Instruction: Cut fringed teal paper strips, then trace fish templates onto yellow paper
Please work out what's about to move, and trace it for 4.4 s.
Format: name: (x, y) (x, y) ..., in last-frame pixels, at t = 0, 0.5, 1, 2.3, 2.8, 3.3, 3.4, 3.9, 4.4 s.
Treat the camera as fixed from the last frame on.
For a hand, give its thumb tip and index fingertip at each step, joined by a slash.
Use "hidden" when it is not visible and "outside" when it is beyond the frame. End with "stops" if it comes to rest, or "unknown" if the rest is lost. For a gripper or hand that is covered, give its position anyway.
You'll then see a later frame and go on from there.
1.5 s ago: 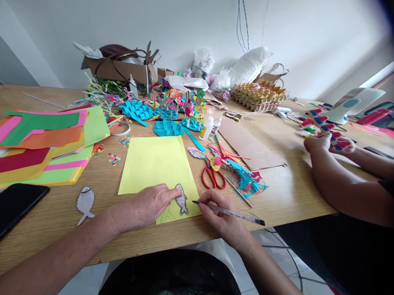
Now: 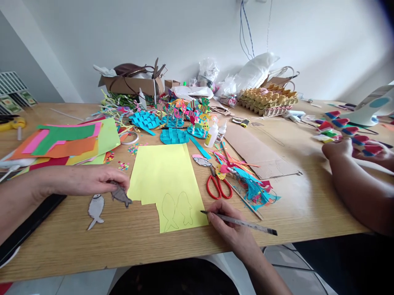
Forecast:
clear pen with black tip: (238, 222) (232, 217) (223, 221) (209, 213) (208, 213) (207, 211) (208, 211) (207, 212) (220, 212)
small grey paper fish template: (121, 195) (155, 209) (188, 208) (153, 217) (157, 209) (154, 214) (156, 213) (159, 214) (173, 209)
left hand: (119, 183)/(124, 197) (153, 199)/(163, 208) (181, 199)/(193, 199) (167, 202)/(171, 203) (167, 199)/(171, 200) (164, 203)/(170, 204) (164, 203)/(170, 204) (167, 204)/(173, 205) (175, 202)/(182, 200)
right hand: (209, 213)/(211, 219) (201, 205)/(199, 208) (195, 205)/(195, 197) (190, 210)/(190, 212) (189, 210)/(188, 213) (190, 210)/(189, 212) (190, 209)/(189, 211) (189, 210)/(189, 212) (197, 199)/(192, 197)

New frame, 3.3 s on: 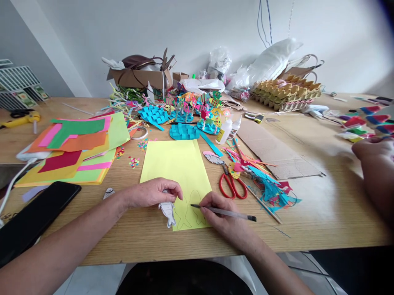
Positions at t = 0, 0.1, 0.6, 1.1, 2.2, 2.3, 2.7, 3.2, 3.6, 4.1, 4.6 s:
clear pen with black tip: (223, 212) (225, 212) (223, 213) (239, 214) (225, 211) (224, 213) (216, 217) (218, 221) (218, 227) stops
small grey paper fish template: (167, 211) (169, 211) (172, 212) (188, 208) (200, 203) (200, 204) (199, 205) stops
left hand: (177, 201)/(183, 202) (177, 201)/(183, 202) (181, 203)/(187, 204) (189, 201)/(197, 199) (183, 193)/(194, 197) (184, 201)/(196, 204) (183, 222)/(199, 206) (182, 220)/(199, 205) (182, 218)/(201, 202) stops
right hand: (204, 209)/(203, 212) (204, 209)/(203, 211) (203, 210)/(203, 212) (213, 199)/(207, 197) (207, 200)/(207, 198) (208, 201)/(207, 199) (207, 201)/(203, 202) (206, 212)/(201, 204) (204, 217)/(198, 208) stops

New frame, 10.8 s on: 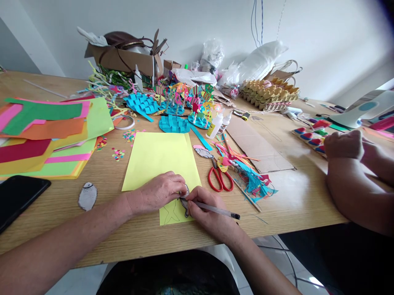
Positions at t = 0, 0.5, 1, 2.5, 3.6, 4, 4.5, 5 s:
clear pen with black tip: (210, 208) (212, 208) (215, 209) (231, 219) (230, 220) (239, 224) (244, 216) (245, 190)
small grey paper fish template: (185, 198) (185, 198) (186, 199) (188, 199) (91, 198) (98, 186) stops
left hand: (184, 195)/(185, 198) (184, 196)/(186, 198) (184, 196)/(186, 197) (174, 188)/(178, 191) (93, 181)/(103, 186) (162, 164)/(168, 167) (203, 154)/(204, 153) (206, 154)/(204, 151)
right hand: (190, 203)/(188, 206) (190, 204)/(189, 207) (195, 207)/(193, 210) (208, 202)/(204, 201) (207, 203)/(203, 201) (219, 204)/(208, 202) (227, 194)/(221, 189) (229, 174)/(224, 173)

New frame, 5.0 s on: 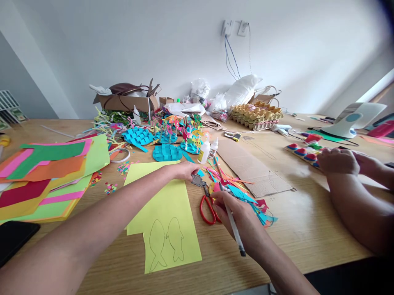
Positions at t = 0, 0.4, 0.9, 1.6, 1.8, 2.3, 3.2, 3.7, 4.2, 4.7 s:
clear pen with black tip: (233, 223) (227, 225) (227, 222) (225, 242) (220, 247) (214, 256) (208, 258) (205, 259) (214, 270) (206, 270)
blue-grey paper fish template: (196, 179) (196, 177) (196, 162) (188, 215) (188, 222) (191, 236) stops
left hand: (197, 181)/(195, 178) (197, 178)/(196, 176) (191, 159)/(195, 162) (185, 205)/(190, 201) (184, 213)/(187, 208) (191, 222)/(194, 220) (174, 222)/(187, 230) stops
right hand: (216, 205)/(210, 204) (214, 209)/(208, 208) (214, 204)/(209, 203) (201, 215)/(202, 212) (195, 220)/(196, 220) (199, 236)/(196, 227) (197, 239)/(193, 236) (196, 239)/(191, 237) (202, 254)/(199, 245) (196, 256)/(190, 248)

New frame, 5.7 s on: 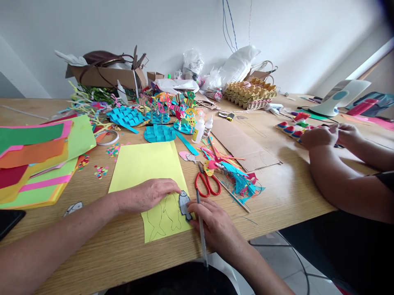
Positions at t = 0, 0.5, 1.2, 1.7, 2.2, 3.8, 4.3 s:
clear pen with black tip: (201, 229) (201, 228) (201, 228) (210, 228) (200, 223) (221, 222) (209, 223)
blue-grey paper fish template: (185, 205) (185, 204) (185, 205) (185, 205) (185, 205) (155, 193) (63, 228)
left hand: (171, 192)/(182, 196) (170, 191)/(182, 196) (169, 199)/(187, 205) (170, 199)/(186, 205) (171, 196)/(187, 200) (155, 179)/(158, 181) (68, 211)/(75, 216)
right hand: (192, 220)/(187, 215) (192, 220)/(188, 215) (192, 219)/(187, 215) (201, 216)/(197, 213) (191, 217)/(187, 209) (209, 206)/(205, 200) (197, 211)/(193, 207)

